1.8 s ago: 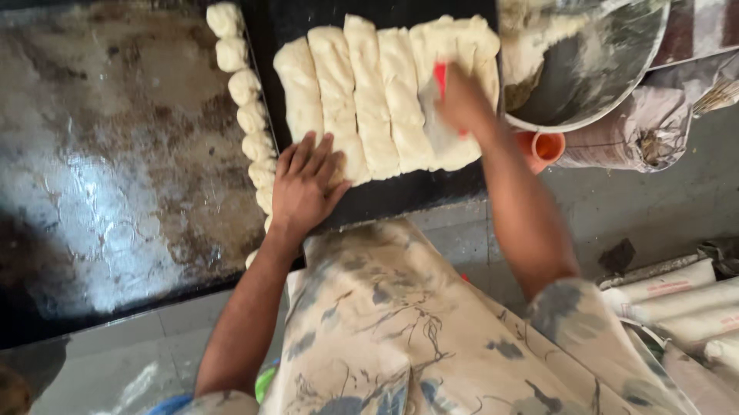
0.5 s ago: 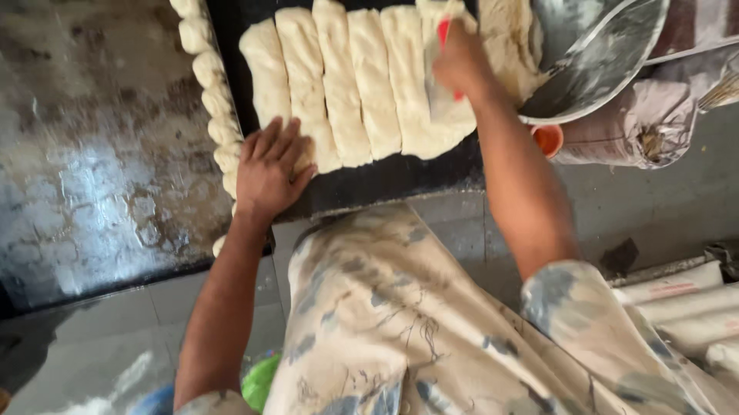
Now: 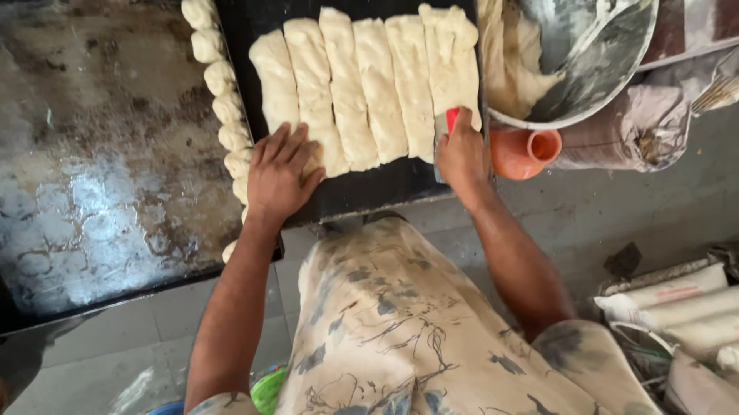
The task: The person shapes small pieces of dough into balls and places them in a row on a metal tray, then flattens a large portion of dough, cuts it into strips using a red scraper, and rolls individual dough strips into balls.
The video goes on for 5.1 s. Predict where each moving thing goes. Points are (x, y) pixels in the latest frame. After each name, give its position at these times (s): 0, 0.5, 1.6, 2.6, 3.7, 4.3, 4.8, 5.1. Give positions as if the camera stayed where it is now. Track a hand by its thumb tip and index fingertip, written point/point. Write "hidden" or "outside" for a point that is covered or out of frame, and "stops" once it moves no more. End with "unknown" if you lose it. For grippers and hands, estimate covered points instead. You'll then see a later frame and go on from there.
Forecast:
red-handled dough scraper: (446, 141) (479, 31) (479, 112) (275, 80) stops
long dough strip: (380, 90) (380, 90) (380, 90) (362, 167) (383, 186) (371, 178) (388, 179) (391, 174)
left hand: (322, 168)/(316, 142) (325, 177)/(320, 153) (318, 171)/(312, 146) (346, 158)/(308, 114) (337, 199)/(322, 184) (324, 196)/(311, 193) (320, 202)/(314, 177) (301, 189)/(302, 184)
right hand: (447, 124)/(463, 94) (475, 21)/outside (470, 112)/(484, 77) (380, 178)/(365, 153) (428, 175)/(437, 159) (391, 195)/(402, 166) (349, 216)/(364, 173) (325, 223)/(330, 184)

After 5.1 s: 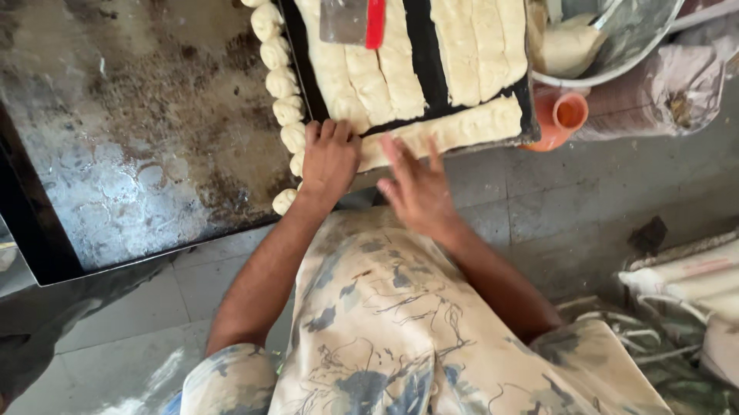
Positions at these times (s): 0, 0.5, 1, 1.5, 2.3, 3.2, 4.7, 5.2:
red-handled dough scraper: (352, 20) (352, 20) (352, 38) (374, 145) (484, 144) (601, 120) outside outside
small dough piece: hidden hidden hidden hidden hidden hidden (438, 151) (402, 133)
left hand: (351, 150)/(352, 145) (353, 153)/(348, 128) (358, 149)/(350, 135) (354, 150)/(353, 142) (349, 153)/(348, 146) (349, 153)/(343, 147) (432, 151)/(435, 133) (406, 139)/(412, 125)
right hand: (377, 180)/(384, 140) (397, 77)/(400, 43) (375, 14)/(398, 16) (387, 135)/(394, 109) (480, 118)/(491, 99) (580, 104)/(593, 85) (443, 154)/(446, 135) (406, 139)/(407, 112)

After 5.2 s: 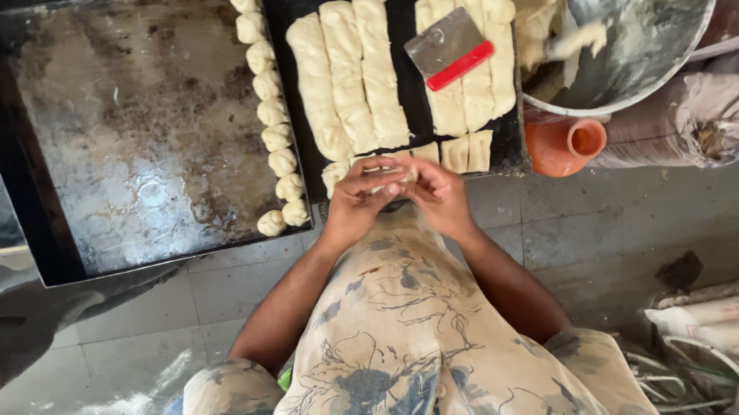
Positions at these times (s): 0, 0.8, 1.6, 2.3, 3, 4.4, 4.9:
small dough piece: (393, 179) (273, 123) (324, 192) (310, 316) (420, 279) (287, 273) (277, 279)
small dough piece: (335, 175) (335, 175) (335, 175) (335, 175) (335, 175) (335, 175) (392, 208)
left hand: (395, 186)/(403, 172) (317, 179)/(320, 160) (371, 202)/(373, 160) (378, 230)/(384, 209) (421, 223)/(410, 214) (318, 230)/(299, 202) (333, 241)/(304, 212)
right hand: (398, 184)/(399, 158) outside (364, 178)/(368, 157) (376, 251)/(375, 249) (457, 270)/(453, 264) (336, 226)/(326, 222) (397, 218)/(380, 190)

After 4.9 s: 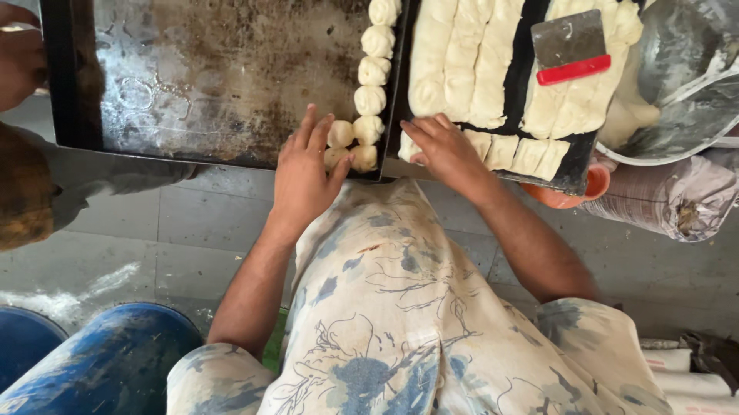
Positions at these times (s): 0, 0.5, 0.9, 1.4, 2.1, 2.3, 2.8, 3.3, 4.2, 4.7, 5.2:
small dough piece: (410, 145) (402, 169) (405, 150) (429, 155) (430, 144) (436, 147) (425, 140) (432, 146) (315, 102) (303, 94) (303, 94)
small dough piece: (443, 142) (443, 142) (443, 142) (443, 142) (443, 142) (443, 142) (443, 142) (443, 142) (443, 142) (409, 158) (393, 159)
left hand: (349, 155)/(328, 114) (396, 151)/(403, 125) (394, 151)/(416, 132) (417, 160)/(420, 115) (432, 149)/(434, 140) (431, 157)/(430, 138) (417, 155)/(421, 122) (420, 152)/(433, 129) (328, 117)/(322, 92) (345, 120)/(351, 101) (388, 156)/(394, 134)
right hand: (412, 156)/(405, 122) (408, 173)/(404, 158) (398, 172)/(410, 138) (433, 166)/(430, 143) (427, 164)/(436, 158) (425, 174)/(435, 165) (510, 253)/(495, 237) (425, 172)/(421, 164) (392, 76)/(380, 63) (411, 172)/(409, 152) (409, 154)/(400, 134)

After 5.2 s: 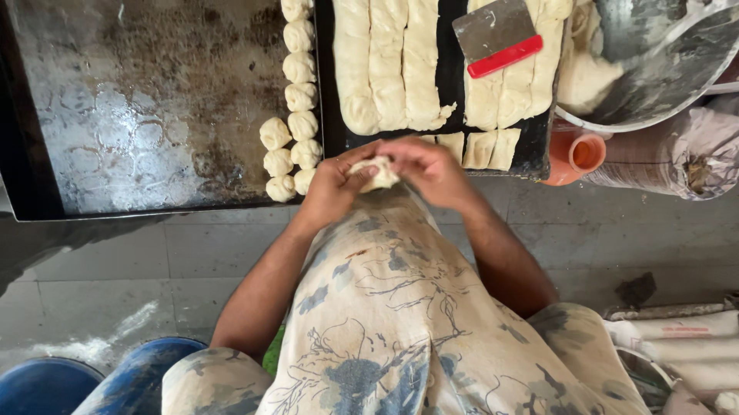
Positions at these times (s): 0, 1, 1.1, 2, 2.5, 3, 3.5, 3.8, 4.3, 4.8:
small dough piece: (376, 173) (369, 156) (352, 147) (372, 161) (362, 168) (374, 153) (343, 197) (225, 132) (236, 92) (198, 94)
small dough piece: (425, 142) (425, 142) (425, 142) (425, 142) (425, 142) (425, 142) (425, 142) (425, 142) (425, 142) (396, 164)
left hand: (375, 168)/(379, 146) (370, 151)/(380, 132) (360, 147)/(371, 123) (371, 160)/(382, 132) (383, 166)/(381, 161) (369, 160)/(376, 120) (373, 198)/(388, 173) (289, 153)/(237, 84) (288, 129)/(230, 90) (363, 165)/(368, 136)
right hand: (397, 163)/(385, 146) (390, 147)/(390, 131) (360, 172)/(367, 138) (373, 170)/(379, 155) (389, 176)/(394, 168) (419, 154)/(428, 111) (367, 194)/(357, 128) (302, 138)/(280, 127) (389, 91)/(381, 76) (399, 171)/(407, 161)

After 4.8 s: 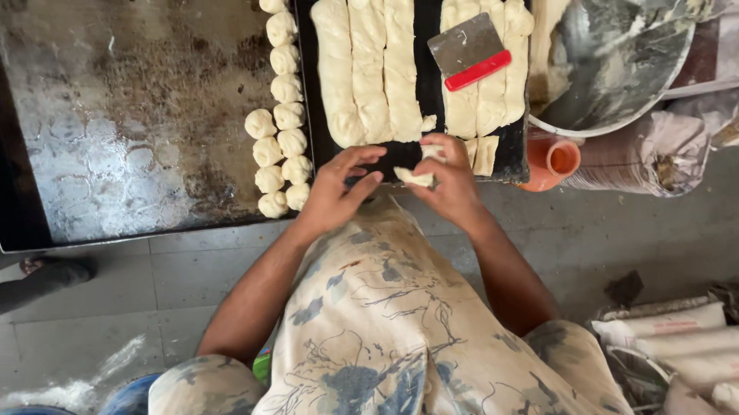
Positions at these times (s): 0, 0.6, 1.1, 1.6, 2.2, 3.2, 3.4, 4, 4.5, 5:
small dough piece: (416, 175) (355, 167) (368, 168) (358, 165) hidden (194, 87) stops
small dough piece: (438, 161) (438, 161) (438, 161) (438, 161) (438, 161) (416, 161) (409, 176) (355, 181) (355, 163) (340, 173)
left hand: (379, 179)/(381, 150) (352, 167)/(363, 144) (366, 177)/(356, 145) (371, 166)/(377, 144) (349, 164)/(357, 140) (310, 156)/(284, 105) (347, 178)/(343, 138) (367, 178)/(367, 143) (358, 168)/(368, 150) (349, 171)/(355, 157)
right hand: (410, 181)/(418, 171) (357, 194)/(360, 156) (386, 175)/(372, 158) (365, 193)/(369, 175) (336, 187)/(321, 140) (417, 172)/(415, 144) (410, 188)/(415, 176) (378, 178)/(370, 165) (366, 169)/(369, 148) (389, 126)/(385, 115)

